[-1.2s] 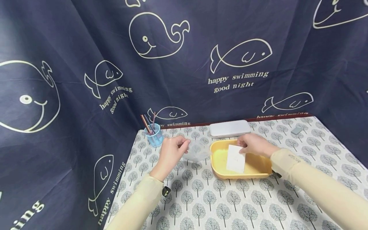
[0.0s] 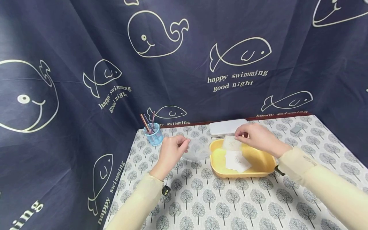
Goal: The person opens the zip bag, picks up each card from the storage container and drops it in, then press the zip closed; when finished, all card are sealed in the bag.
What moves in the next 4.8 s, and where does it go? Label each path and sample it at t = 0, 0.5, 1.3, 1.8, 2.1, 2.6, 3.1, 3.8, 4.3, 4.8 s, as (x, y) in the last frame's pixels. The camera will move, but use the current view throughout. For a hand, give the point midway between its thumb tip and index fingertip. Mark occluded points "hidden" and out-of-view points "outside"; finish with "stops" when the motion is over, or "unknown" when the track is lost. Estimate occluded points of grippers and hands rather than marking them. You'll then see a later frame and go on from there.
white paper card: (232, 143) (217, 132) (207, 136) (200, 146) (198, 149) (196, 152) (195, 153) hidden hidden hidden
right hand: (240, 138) (233, 131) (224, 136) (214, 145) (209, 147) (203, 150) (201, 153) (200, 154) (199, 150) (213, 141)

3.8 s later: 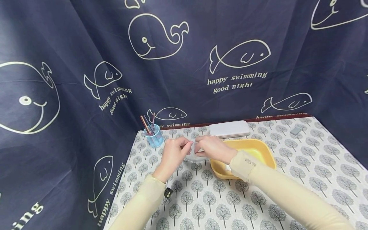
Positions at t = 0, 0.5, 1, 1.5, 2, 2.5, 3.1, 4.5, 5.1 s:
white paper card: (238, 164) (238, 164) (238, 164) (238, 164) (238, 164) (233, 162) (237, 162) (219, 138) (201, 143)
right hand: (200, 156) (199, 151) (213, 142) (231, 143) (238, 159) (239, 162) (240, 159) (233, 135) (220, 140)

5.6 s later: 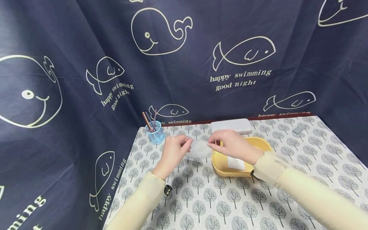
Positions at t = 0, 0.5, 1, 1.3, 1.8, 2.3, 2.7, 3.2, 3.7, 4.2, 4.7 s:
right hand: (212, 146) (206, 150) (203, 152) (203, 152) (203, 150) (214, 145) (230, 144) (240, 154) (242, 163) (241, 160) (241, 154)

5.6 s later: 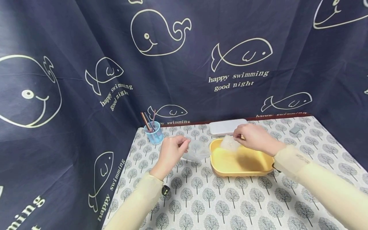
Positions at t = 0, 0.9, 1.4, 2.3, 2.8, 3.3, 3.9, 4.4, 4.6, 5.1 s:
white paper card: (231, 143) (207, 139) (200, 149) (195, 151) hidden hidden hidden hidden hidden hidden
left hand: (193, 142) (194, 141) (194, 141) (196, 142) (195, 142) (195, 141) (192, 142) (190, 142) (188, 142) (186, 144)
right hand: (239, 140) (223, 138) (211, 147) (201, 151) (201, 152) (201, 152) (213, 146) (207, 147) (206, 146) (203, 141)

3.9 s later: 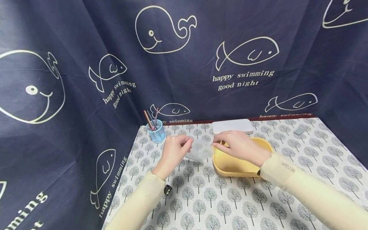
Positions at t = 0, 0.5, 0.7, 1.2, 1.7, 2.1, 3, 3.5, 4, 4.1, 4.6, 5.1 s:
clear plastic zip bag: (199, 151) (197, 150) (196, 150) (195, 151) (192, 153) (191, 156) (193, 158) (192, 156) (191, 155) (190, 155) (192, 154) (192, 157)
left hand: (196, 142) (193, 141) (191, 141) (189, 144) (187, 142) (190, 143) (194, 143) (189, 144) (185, 145) (185, 145) (183, 147) (182, 151)
right hand: (216, 146) (210, 147) (209, 146) (207, 140) (200, 142) (199, 144) (195, 145) (202, 145) (201, 146) (201, 146) (206, 145) (206, 148)

